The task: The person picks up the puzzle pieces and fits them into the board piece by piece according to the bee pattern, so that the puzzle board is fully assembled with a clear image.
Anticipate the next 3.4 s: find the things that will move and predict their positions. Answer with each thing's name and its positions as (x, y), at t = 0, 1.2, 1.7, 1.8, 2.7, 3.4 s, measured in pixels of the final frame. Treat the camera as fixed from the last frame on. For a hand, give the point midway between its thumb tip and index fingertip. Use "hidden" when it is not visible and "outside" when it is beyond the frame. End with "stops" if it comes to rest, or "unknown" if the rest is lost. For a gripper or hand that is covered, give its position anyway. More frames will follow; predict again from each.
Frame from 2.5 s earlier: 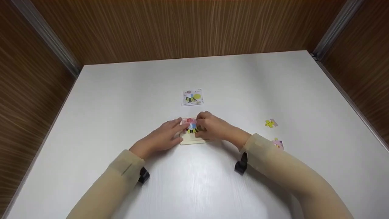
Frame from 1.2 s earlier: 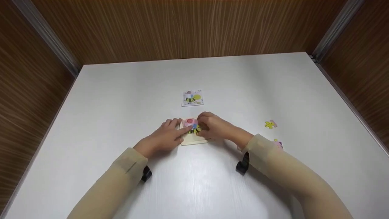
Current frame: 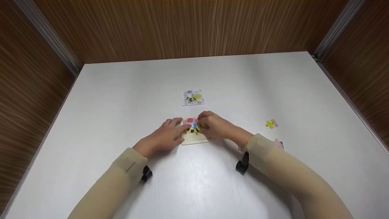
right hand: (202, 127) (201, 128) (202, 128) (203, 126) (223, 120) (242, 117)

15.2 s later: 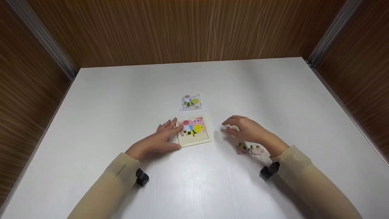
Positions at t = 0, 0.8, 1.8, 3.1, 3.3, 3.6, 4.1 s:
pink corner puzzle piece with bee stripes: (241, 148) (241, 148) (240, 149) (231, 142) (227, 139) (220, 137) (207, 136)
right hand: (228, 127) (245, 145) (244, 149) (236, 142) (231, 139) (224, 136) (211, 135)

